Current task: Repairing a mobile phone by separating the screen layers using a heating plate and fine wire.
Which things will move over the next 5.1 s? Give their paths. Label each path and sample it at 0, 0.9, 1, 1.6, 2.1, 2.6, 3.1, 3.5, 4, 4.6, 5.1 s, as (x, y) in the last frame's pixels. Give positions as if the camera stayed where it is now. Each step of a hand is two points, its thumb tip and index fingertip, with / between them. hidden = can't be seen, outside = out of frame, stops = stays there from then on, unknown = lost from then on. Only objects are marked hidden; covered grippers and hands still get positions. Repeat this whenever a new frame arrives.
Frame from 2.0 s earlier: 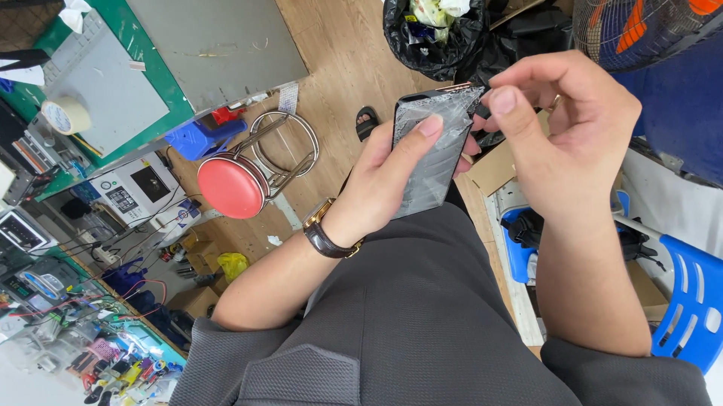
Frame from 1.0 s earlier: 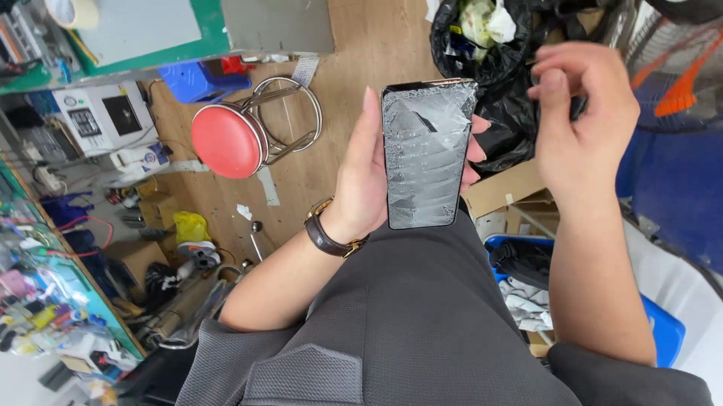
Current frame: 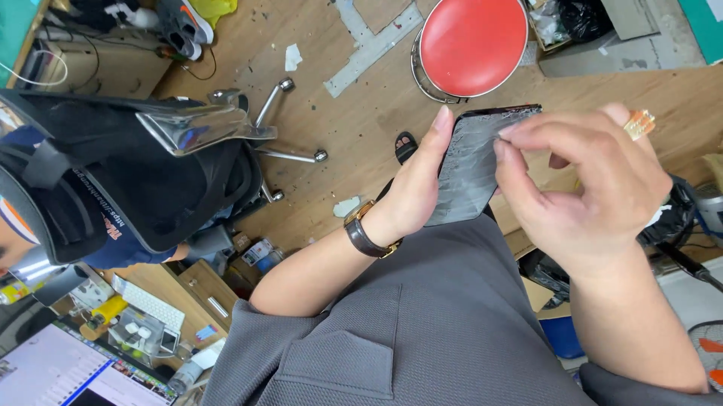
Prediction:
cracked phone screen panel: (472, 165) outside outside outside outside outside outside outside outside outside outside
left hand: (444, 115)/(490, 114) outside outside outside outside outside outside outside outside outside outside
right hand: (511, 126)/(523, 141) outside outside outside outside outside outside outside outside outside outside

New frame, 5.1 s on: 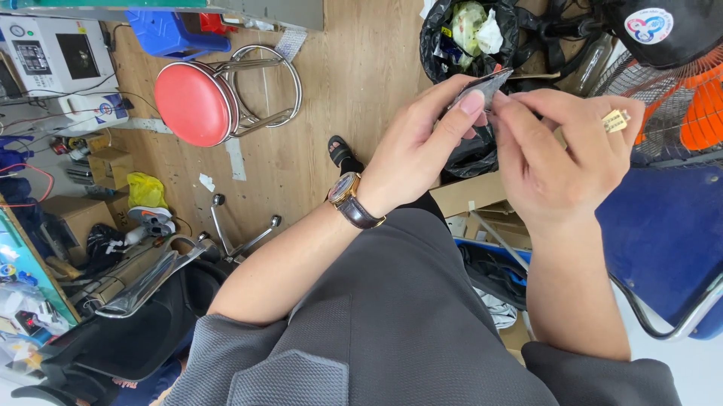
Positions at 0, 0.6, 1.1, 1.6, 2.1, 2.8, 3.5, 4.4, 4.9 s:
cracked phone screen panel: (481, 92) (463, 104) (474, 116) (440, 123) (453, 147) (335, 260) (263, 284) (237, 184) (195, 132)
clear plastic protective film: (488, 109) (470, 121) (484, 136) (452, 121) (460, 153) (321, 266) (253, 300) (324, 270) (398, 152)
left hand: (475, 101)/(492, 110) (456, 101)/(464, 128) (475, 123)/(488, 117) (437, 100)/(477, 92) (444, 125)/(487, 125) (292, 219)/(340, 203) (248, 257)/(287, 237) (175, 134)/(248, 139) (115, 111)/(181, 87)
right hand: (501, 91)/(494, 103) (488, 107)/(499, 120) (490, 126)/(501, 146) (517, 112)/(530, 120) (463, 180)/(498, 125) (305, 261)/(303, 269) (249, 342)/(261, 345) (341, 323)/(341, 324) (410, 166)/(410, 168)

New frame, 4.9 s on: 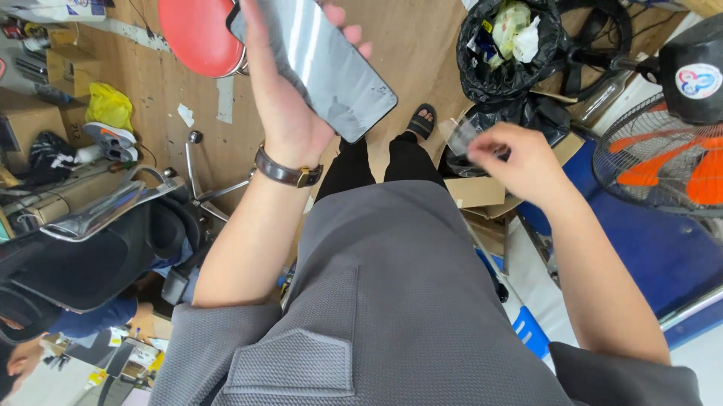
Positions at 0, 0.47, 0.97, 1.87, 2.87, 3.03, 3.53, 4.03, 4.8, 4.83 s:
cracked phone screen panel: (320, 62) (262, 79) (235, 87) (77, 210) (551, 62) (547, 58) (542, 53) (537, 56) stops
clear plastic protective film: (463, 138) (489, 70) hidden hidden hidden hidden hidden hidden hidden hidden
left hand: (246, 11)/(318, 4) (216, 58)/(266, 52) (183, 84)/(245, 68) (52, 183)/(112, 215) (549, 65)/(543, 65) (565, 37)/(539, 79) (557, 33)/(538, 70) (550, 44)/(527, 74) (545, 49)/(527, 70) (545, 49)/(527, 71)
right hand: (472, 155)/(470, 156) (512, 61)/(511, 60) (495, 54)/(495, 58) (79, 195)/(88, 166) (570, 75)/(583, 66) (560, 60)/(591, 43) (552, 49)/(570, 36) (548, 53)/(571, 44) (543, 57)/(565, 50) (543, 57)/(565, 50)

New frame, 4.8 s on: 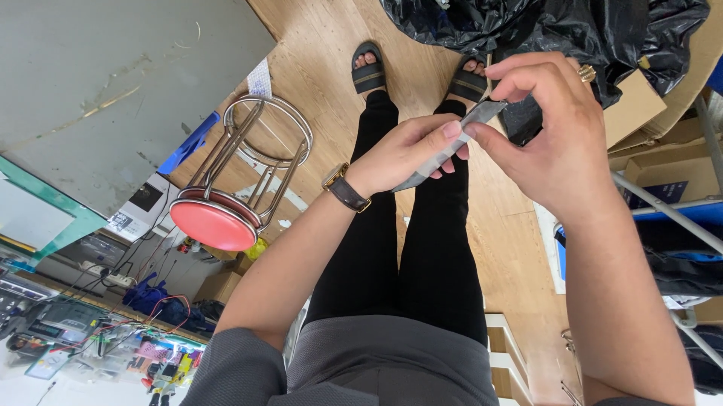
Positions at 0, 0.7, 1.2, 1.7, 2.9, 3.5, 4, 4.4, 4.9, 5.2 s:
cracked phone screen panel: (452, 147) (460, 156) (454, 144) (459, 138) (450, 130) (446, 128) (450, 137) (445, 138) (440, 144) (438, 164)
left hand: (457, 125)/(466, 153) (429, 127)/(497, 157) (423, 118)/(499, 141) (437, 119)/(501, 136) (427, 107)/(481, 136) (418, 101)/(490, 125) (429, 111)/(490, 133) (416, 109)/(493, 137) (405, 121)/(486, 139) (393, 141)/(496, 174)
right hand: (471, 124)/(498, 97) (498, 118)/(526, 103) (541, 92)/(537, 92) (530, 91)/(523, 101) (522, 79)/(515, 90) (505, 84)/(511, 79) (534, 92)/(528, 97) (518, 91)/(513, 94) (519, 105)/(537, 85) (525, 109)/(547, 80)

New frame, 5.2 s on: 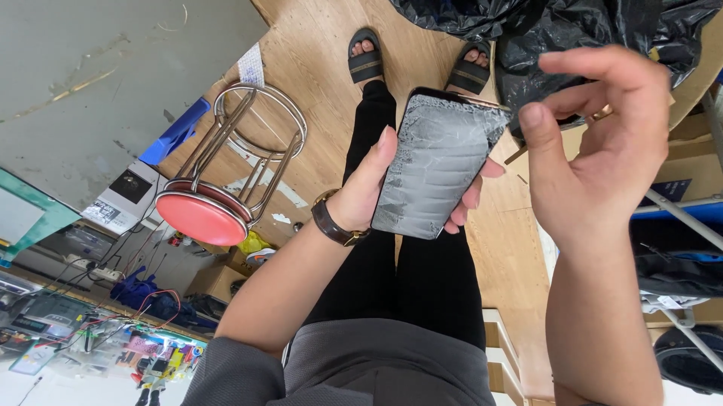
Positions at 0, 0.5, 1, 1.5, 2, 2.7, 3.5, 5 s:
cracked phone screen panel: (436, 162) (463, 201) (459, 195) (465, 230) (469, 231) outside outside outside
left hand: (385, 135)/(500, 175) (408, 181)/(520, 198) (403, 168)/(524, 202) (394, 194)/(463, 208) (401, 188)/(518, 213) unknown
right hand: (537, 100)/(564, 67) (556, 184)/(557, 147) (624, 146)/(599, 145) (573, 228)/(589, 188) (580, 219)/(597, 183) unknown

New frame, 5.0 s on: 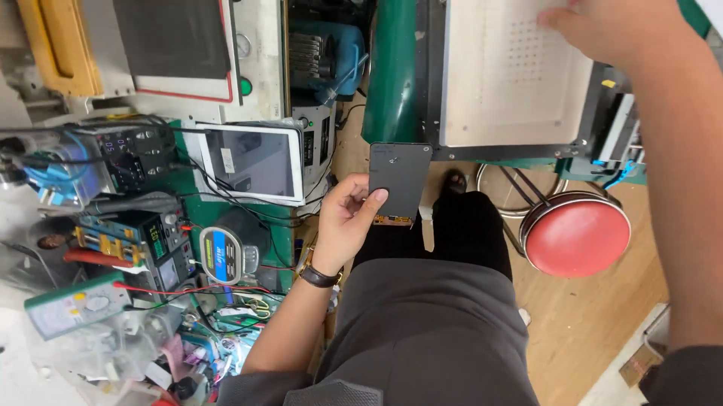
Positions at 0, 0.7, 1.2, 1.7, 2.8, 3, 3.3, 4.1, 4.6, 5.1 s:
cracked phone screen panel: (398, 183) (408, 105) (419, 97) (419, 97) (425, 106) (427, 102) (429, 99) (431, 100) (452, 73) (545, 75)
white perforated silicone mat: hidden (512, 182) (525, 77) (517, 69) (547, 1) outside outside outside outside outside
left hand: (384, 194)/(385, 189) (404, 110)/(402, 95) (417, 105)/(411, 89) (417, 104)/(411, 87) (422, 108)/(416, 96) (424, 104)/(420, 94) (425, 101)/(420, 92) (428, 102)/(422, 92) (453, 74)/(444, 77) (506, 37)/(501, 22)

